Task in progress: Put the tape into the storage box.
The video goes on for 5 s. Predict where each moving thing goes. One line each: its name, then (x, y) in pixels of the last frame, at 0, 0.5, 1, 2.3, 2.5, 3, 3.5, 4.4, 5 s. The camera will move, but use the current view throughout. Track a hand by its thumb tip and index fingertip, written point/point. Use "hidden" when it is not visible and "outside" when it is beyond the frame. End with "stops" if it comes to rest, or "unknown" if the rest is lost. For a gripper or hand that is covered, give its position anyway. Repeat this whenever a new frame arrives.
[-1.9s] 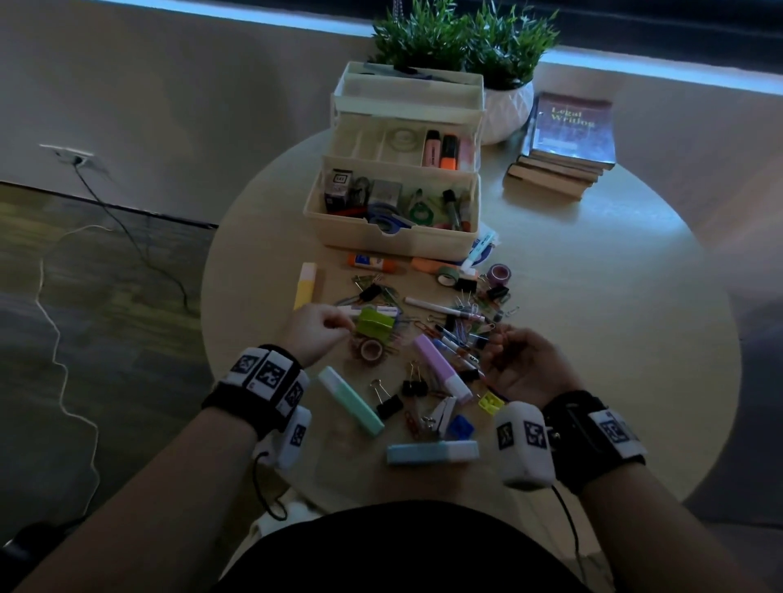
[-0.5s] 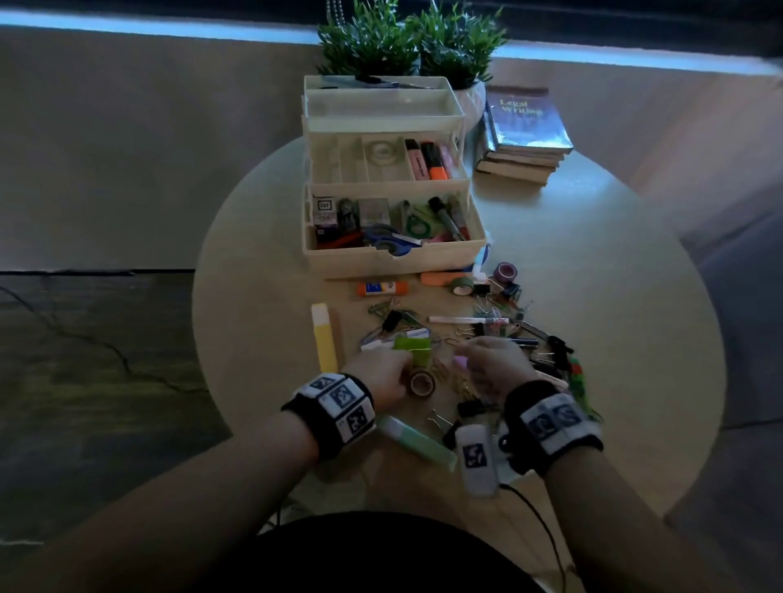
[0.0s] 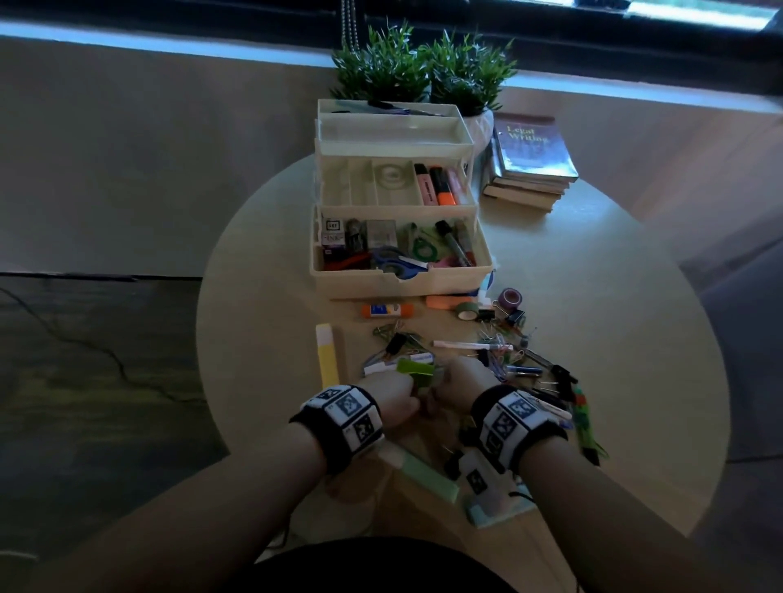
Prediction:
small bunch of paper clips: hidden (351, 312) (317, 192) (336, 193) stops
bunch of colored paper clips: hidden hidden hidden hidden hidden (463, 339) (438, 336) (467, 316) hidden
left hand: (413, 394)/(403, 403) (354, 284)/(360, 288) (318, 147)/(325, 163) (342, 408)/(341, 409) (332, 402)/(338, 414) (352, 377)/(345, 378) (375, 329)/(376, 341) (343, 275)/(336, 294) (353, 298)/(350, 302)
right hand: (436, 377)/(436, 390) (443, 288)/(450, 293) (365, 149)/(363, 150) (391, 333)/(383, 320) (401, 333)/(396, 339) (443, 322)/(445, 317) (411, 316)/(423, 320) (448, 293)/(455, 302) (433, 355)/(433, 357)

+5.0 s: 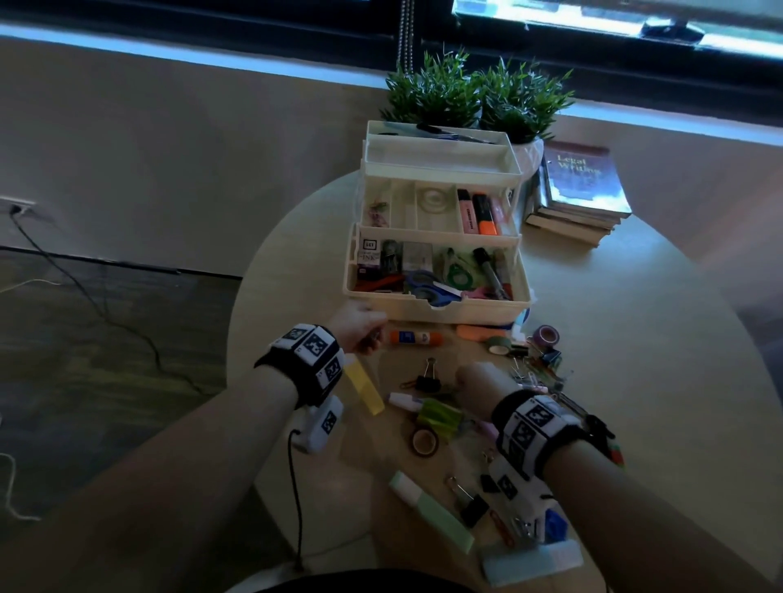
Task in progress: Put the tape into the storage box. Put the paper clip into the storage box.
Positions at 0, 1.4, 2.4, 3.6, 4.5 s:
bunch of colored paper clips: (371, 336) (376, 202) stops
bunch of colored paper clips: hidden (421, 207) (378, 207) stops
left hand: (384, 322)/(380, 326) (375, 190)/(378, 194) (418, 369)/(415, 368) (434, 350)/(435, 360) (443, 379)/(433, 380)
right hand: (459, 388)/(460, 390) (427, 172)/(411, 184) (448, 354)/(438, 349) (508, 387)/(505, 384) (459, 400)/(462, 386)

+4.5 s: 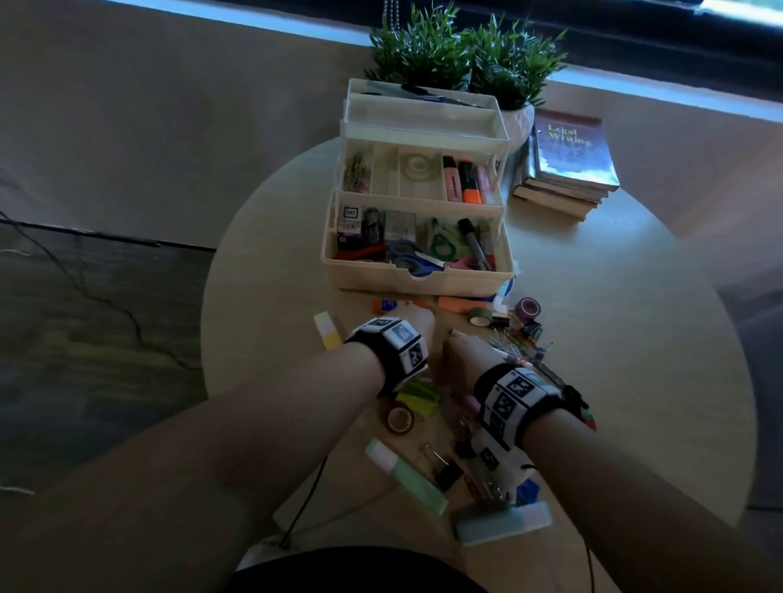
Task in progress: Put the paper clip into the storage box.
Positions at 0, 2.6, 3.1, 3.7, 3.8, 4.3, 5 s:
orange glue stick: (389, 306) (389, 306) (389, 306) (456, 250) (456, 251) (458, 263) (458, 263)
black binder clip: (409, 354) (409, 354) (397, 330) (382, 298) (383, 266) (396, 178) (385, 188)
left hand: (422, 349)/(412, 350) (344, 107)/(354, 117) (375, 333)/(371, 337) (386, 286)/(385, 287) (386, 254)/(383, 254) (390, 165)/(394, 167) (395, 227)/(404, 223)
right hand: (438, 369)/(442, 356) (381, 110)/(365, 132) (415, 307)/(409, 303) (475, 261)/(467, 260) (478, 254)/(472, 256) (492, 265)/(490, 280) (503, 347)/(493, 346)

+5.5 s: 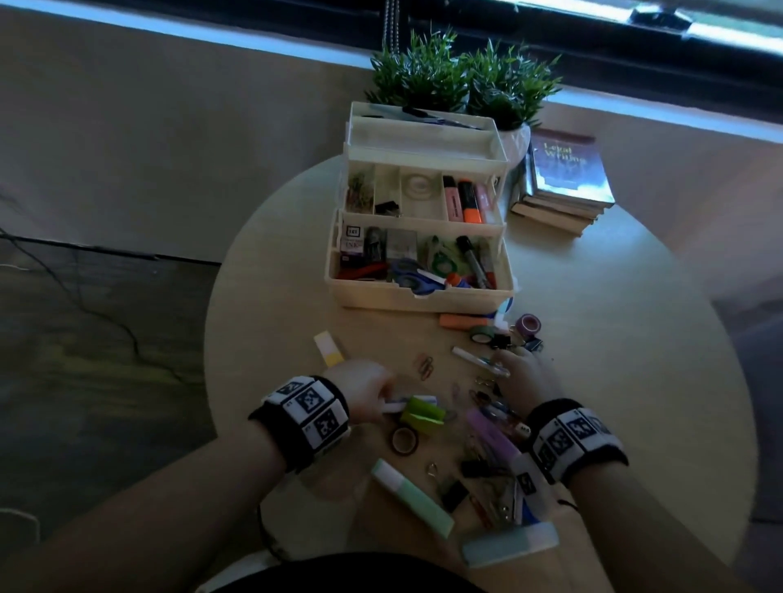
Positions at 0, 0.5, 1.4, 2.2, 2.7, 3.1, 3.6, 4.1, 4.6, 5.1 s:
yellow highlighter: (329, 350) (329, 350) (443, 152) (401, 128) stops
white marker with blue cap: (405, 403) (379, 331) (357, 143) (395, 139) stops
pastel orange highlighter: (469, 322) (469, 322) (469, 322) (469, 322) (469, 322) (469, 322) (464, 329) (422, 267) (383, 151) (391, 122)
purple highlighter: (495, 439) (495, 439) (495, 439) (495, 439) (495, 439) (495, 439) (487, 424) (501, 334) (502, 123) (460, 138)
left hand: (405, 404)/(379, 399) (372, 346)/(364, 347) (331, 153)/(336, 149) (370, 127)/(365, 118) (414, 323)/(415, 316) (461, 336)/(469, 323) (444, 348)/(443, 334) (408, 288)/(412, 271) (364, 125)/(370, 126) (367, 91)/(371, 92)
right hand: (503, 370)/(490, 359) (427, 372)/(418, 370) (459, 187)/(459, 184) (438, 121)/(422, 118) (530, 285)/(521, 286) (527, 319)/(507, 308) (501, 430)/(499, 429) (486, 346)/(485, 332) (507, 125)/(511, 111) (474, 139)/(477, 136)

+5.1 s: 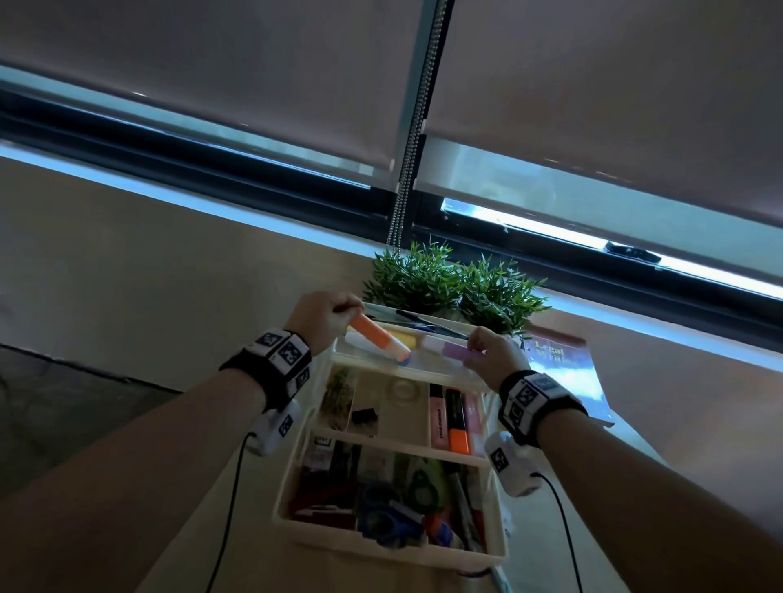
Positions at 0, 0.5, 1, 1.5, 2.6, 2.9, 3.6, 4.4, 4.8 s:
pastel orange highlighter: (379, 336) (382, 361) stops
light teal pen: outside outside outside outside (467, 361) (449, 365) (450, 371) stops
slim white pen: outside outside outside outside (395, 325) (401, 311) (411, 338) hidden hidden
left hand: (358, 309)/(363, 307) (373, 357)/(379, 353) (405, 580)/(407, 554) outside (355, 324)/(359, 326) (370, 301)/(378, 303) (411, 436)/(413, 420) outside outside
right hand: (464, 355)/(467, 353) (477, 370)/(465, 365) outside outside (513, 375)/(500, 374) (491, 363)/(475, 364) (541, 525)/(528, 522) outside outside

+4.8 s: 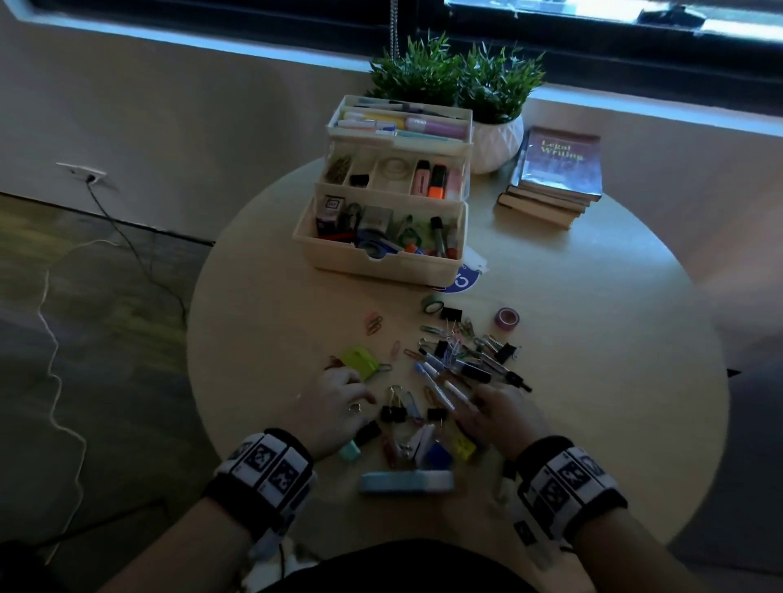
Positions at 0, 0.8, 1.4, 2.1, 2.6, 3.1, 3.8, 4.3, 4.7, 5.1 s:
blue and purple pen: (434, 385) (456, 338) (385, 98) (401, 102) stops
white pen with dark print: (461, 396) (495, 230) (439, 90) (431, 105) stops
black capped pen: hidden (465, 365) (465, 365) (465, 365) (465, 365) (466, 396) (458, 293) (372, 90) (384, 94) (380, 94)
dark metallic pen: (502, 369) (502, 369) (502, 369) (502, 369) (502, 369) (503, 369) (512, 315) (471, 117) (448, 98) (434, 223)
left hand: (373, 407)/(377, 397) (420, 304)/(422, 303) (349, 84)/(350, 86) (372, 111)/(369, 96) (419, 330)/(426, 329) (456, 367)/(453, 357) (421, 302)/(422, 307) (340, 96)/(345, 98) (365, 92)/(369, 96) (369, 101)/(368, 94)
right hand: (463, 399)/(468, 402) (517, 258)/(515, 257) (472, 101)/(463, 98) (487, 123)/(472, 121) (517, 358)/(513, 360) (520, 379)/(520, 380) (535, 343)/(536, 336) (493, 121)/(488, 120) (467, 104)/(464, 101) (447, 218)/(439, 215)

